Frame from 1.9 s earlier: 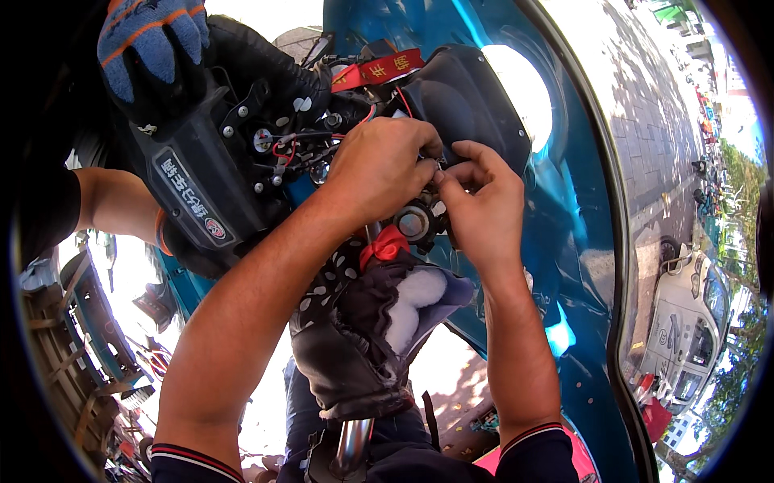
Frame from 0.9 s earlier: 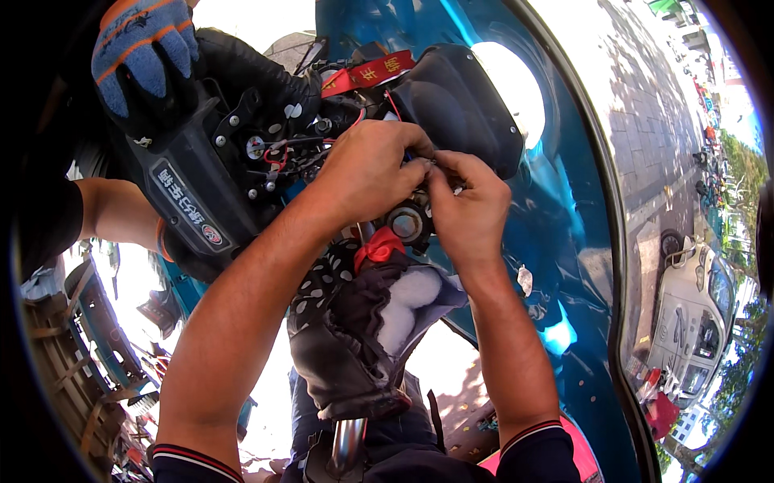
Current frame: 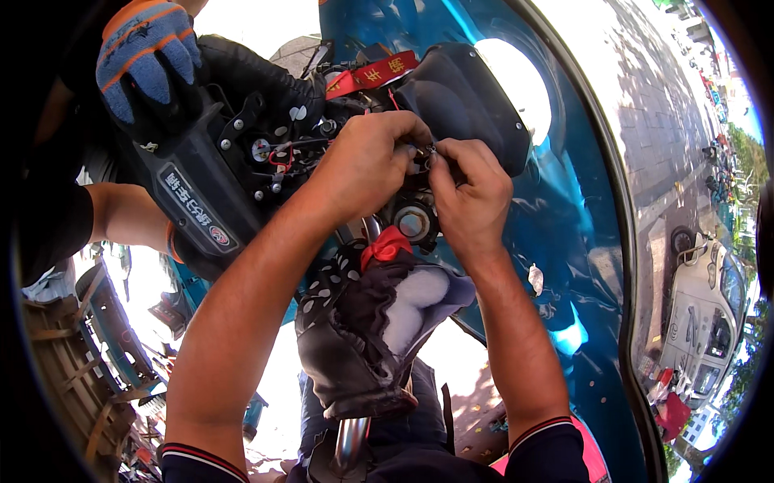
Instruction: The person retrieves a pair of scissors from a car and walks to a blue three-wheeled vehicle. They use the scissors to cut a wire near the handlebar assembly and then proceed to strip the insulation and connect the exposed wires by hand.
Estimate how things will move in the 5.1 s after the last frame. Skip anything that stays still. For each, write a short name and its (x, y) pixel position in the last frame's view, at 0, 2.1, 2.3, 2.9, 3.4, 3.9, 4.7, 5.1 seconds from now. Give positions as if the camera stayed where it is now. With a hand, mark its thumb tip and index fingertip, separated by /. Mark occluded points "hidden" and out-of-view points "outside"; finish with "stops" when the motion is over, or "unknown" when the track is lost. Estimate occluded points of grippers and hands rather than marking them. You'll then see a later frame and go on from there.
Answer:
left hand: (405, 150)/(420, 144) (406, 154)/(412, 139) (406, 153)/(410, 139) (405, 151)/(405, 135) (402, 148)/(400, 134) (411, 149)/(409, 130) (413, 150)/(412, 125) (414, 154)/(414, 134)

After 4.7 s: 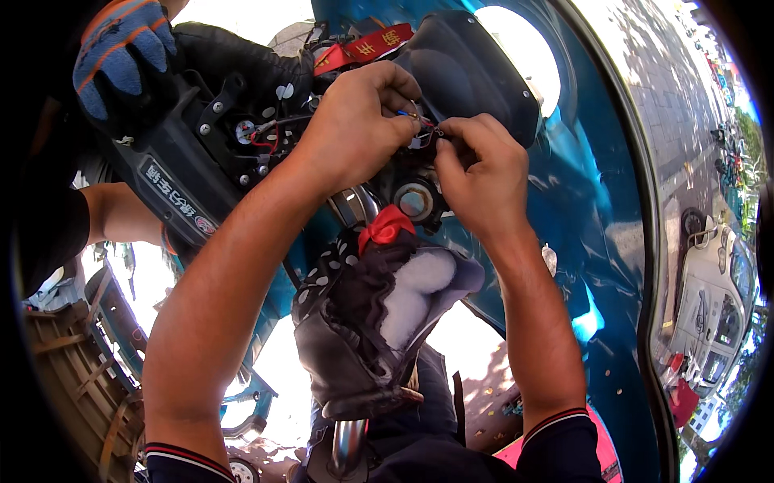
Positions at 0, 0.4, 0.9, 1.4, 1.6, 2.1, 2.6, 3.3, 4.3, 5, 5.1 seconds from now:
thin red and black wires: (427, 126) (420, 118) (425, 115) (422, 125) (422, 128) (425, 128) (438, 139) (448, 148) (442, 154) (439, 117) (436, 121)
left hand: (412, 124)/(410, 98) (413, 128)/(412, 107) (413, 119)/(407, 100) (398, 117)/(408, 113) (401, 117)/(399, 107) (406, 117)/(406, 106) (435, 149)/(428, 133) (428, 156)/(422, 143) (429, 158)/(420, 145) (428, 119)/(426, 121) (422, 108)/(425, 112)
right hand: (443, 141)/(444, 129) (431, 121)/(428, 125) (419, 131)/(427, 114) (438, 136)/(436, 131) (431, 143)/(431, 138) (436, 143)/(437, 132) (447, 131)/(446, 125) (469, 149)/(469, 128) (448, 152)/(453, 168) (430, 129)/(436, 119) (434, 127)/(438, 118)

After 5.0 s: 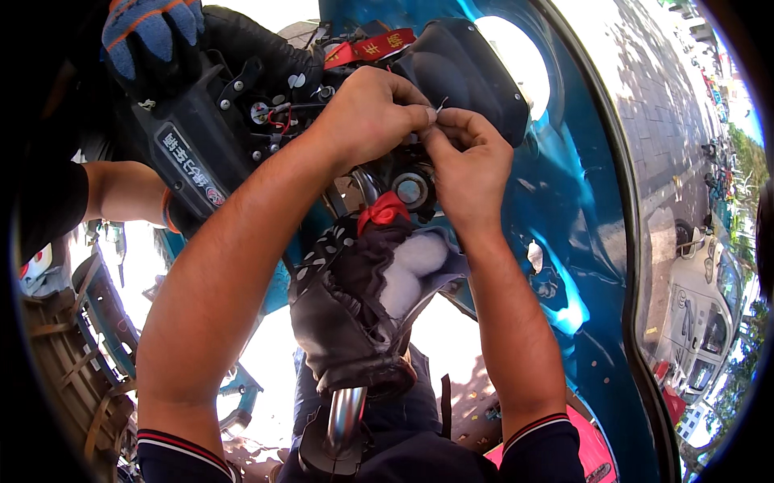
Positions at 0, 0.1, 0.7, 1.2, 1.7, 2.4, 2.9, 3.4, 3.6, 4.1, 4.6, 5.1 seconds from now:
thin red and black wires: (437, 115) (433, 118) (423, 125) (413, 124) (413, 122) (414, 120) (414, 115) (410, 109) (405, 109) (408, 122) (404, 116) (405, 111)
left hand: (426, 116)/(423, 118) (421, 105)/(423, 110) (415, 104)/(414, 108) (415, 98)/(411, 105) (412, 99)/(409, 108) (411, 117)/(409, 113) (407, 120)/(408, 110) (404, 115)/(406, 96) (399, 109)/(401, 96) (390, 116)/(395, 105) (395, 121)/(397, 106) (392, 117)/(395, 95)
right hand: (428, 125)/(433, 117) (431, 123)/(435, 116) (429, 138)/(430, 136) (419, 140)/(426, 140) (418, 136)/(423, 141) (422, 132)/(424, 137) (426, 124)/(417, 94) (416, 122)/(409, 112) (419, 117)/(415, 100) (428, 137)/(428, 123) (424, 143)/(419, 135) (424, 134)/(427, 129)

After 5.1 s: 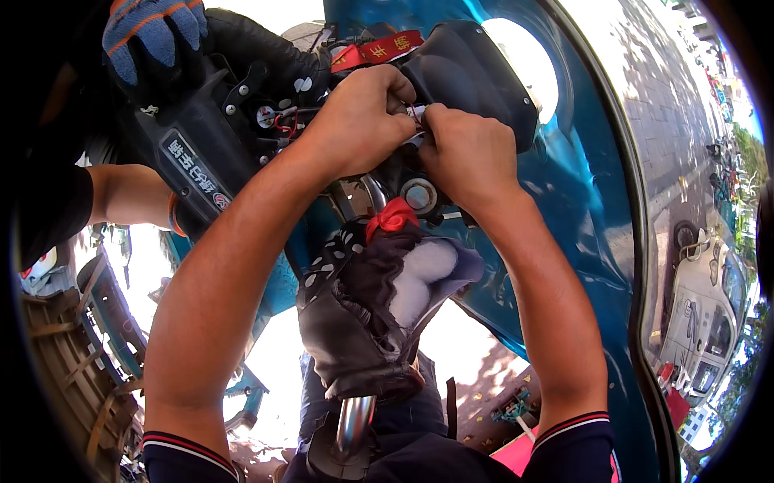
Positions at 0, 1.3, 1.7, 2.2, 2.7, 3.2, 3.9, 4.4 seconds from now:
thin red and black wires: (414, 115) (424, 114) (426, 112) (424, 109) (429, 120) (424, 125) stops
left hand: (401, 120)/(403, 98) (411, 99)/(399, 82) (411, 100)/(399, 84) (410, 96)/(398, 81) (411, 136)/(419, 105) (416, 137)/(415, 104) (409, 138)/(414, 121) (414, 137)/(421, 110)
right hand: (433, 138)/(436, 133) (442, 149)/(442, 149) (442, 145)/(443, 147) (431, 129)/(430, 115) (444, 129)/(444, 113) (438, 131)/(434, 122) (443, 130)/(430, 118) (439, 132)/(428, 117)

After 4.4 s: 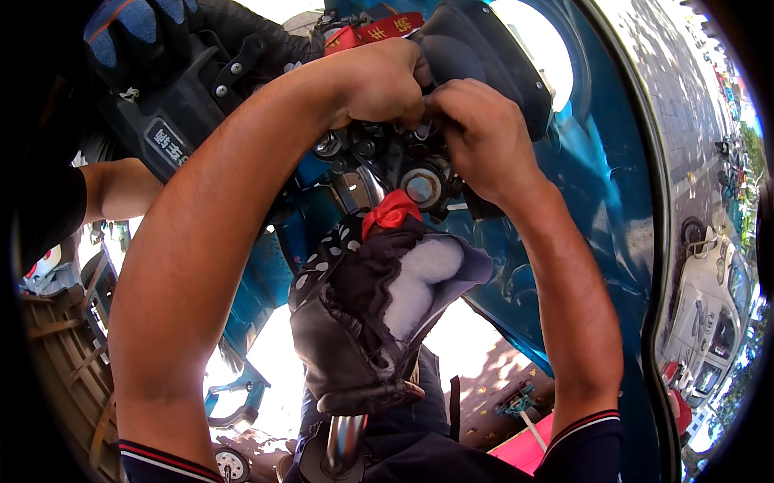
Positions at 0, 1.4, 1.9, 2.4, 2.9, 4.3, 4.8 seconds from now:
left hand: (419, 124)/(427, 95) (400, 92)/(397, 84) (403, 114)/(394, 105) (401, 118)/(398, 111) (403, 115)/(405, 116) (410, 108)/(405, 112) (409, 112)/(405, 118)
right hand: (445, 119)/(433, 102) (482, 133)/(481, 106) (440, 127)/(445, 103) (444, 104)/(444, 92) (444, 117)/(450, 100) (444, 115)/(449, 113) (452, 120)/(447, 106)

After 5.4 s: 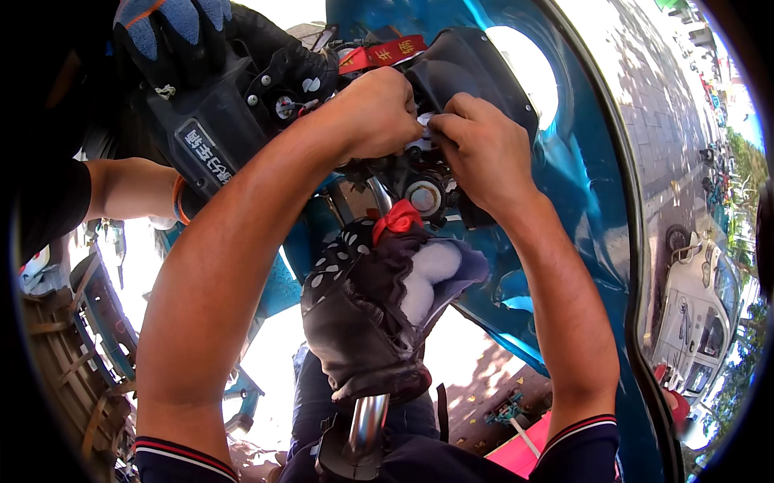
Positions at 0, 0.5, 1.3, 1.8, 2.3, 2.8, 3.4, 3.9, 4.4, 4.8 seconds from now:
thin red and black wires: (424, 126) (421, 123) (412, 118) (430, 136) (420, 131) (427, 124) (399, 97) (399, 97) hidden hidden
black dashboard display unit: (214, 135) (214, 135) (214, 135) (214, 135) (214, 135) (214, 135) (209, 136) (298, 224) (233, 148) (249, 132)
left hand: (405, 130)/(396, 132) (408, 129)/(402, 129) (392, 75)/(402, 70) (420, 133)/(415, 116) (417, 106)/(403, 100) (397, 116)/(415, 103) (239, 195)/(223, 156) (335, 281)/(316, 239) (260, 206)/(243, 179) (260, 166)/(241, 149)
right hand: (439, 136)/(437, 125) (429, 143)/(429, 128) (436, 165)/(439, 149) (434, 165)/(434, 150) (447, 169)/(451, 151) (444, 166)/(433, 135) (450, 180)/(437, 163) (368, 293)/(367, 266) (380, 302)/(352, 247) (404, 282)/(379, 238)

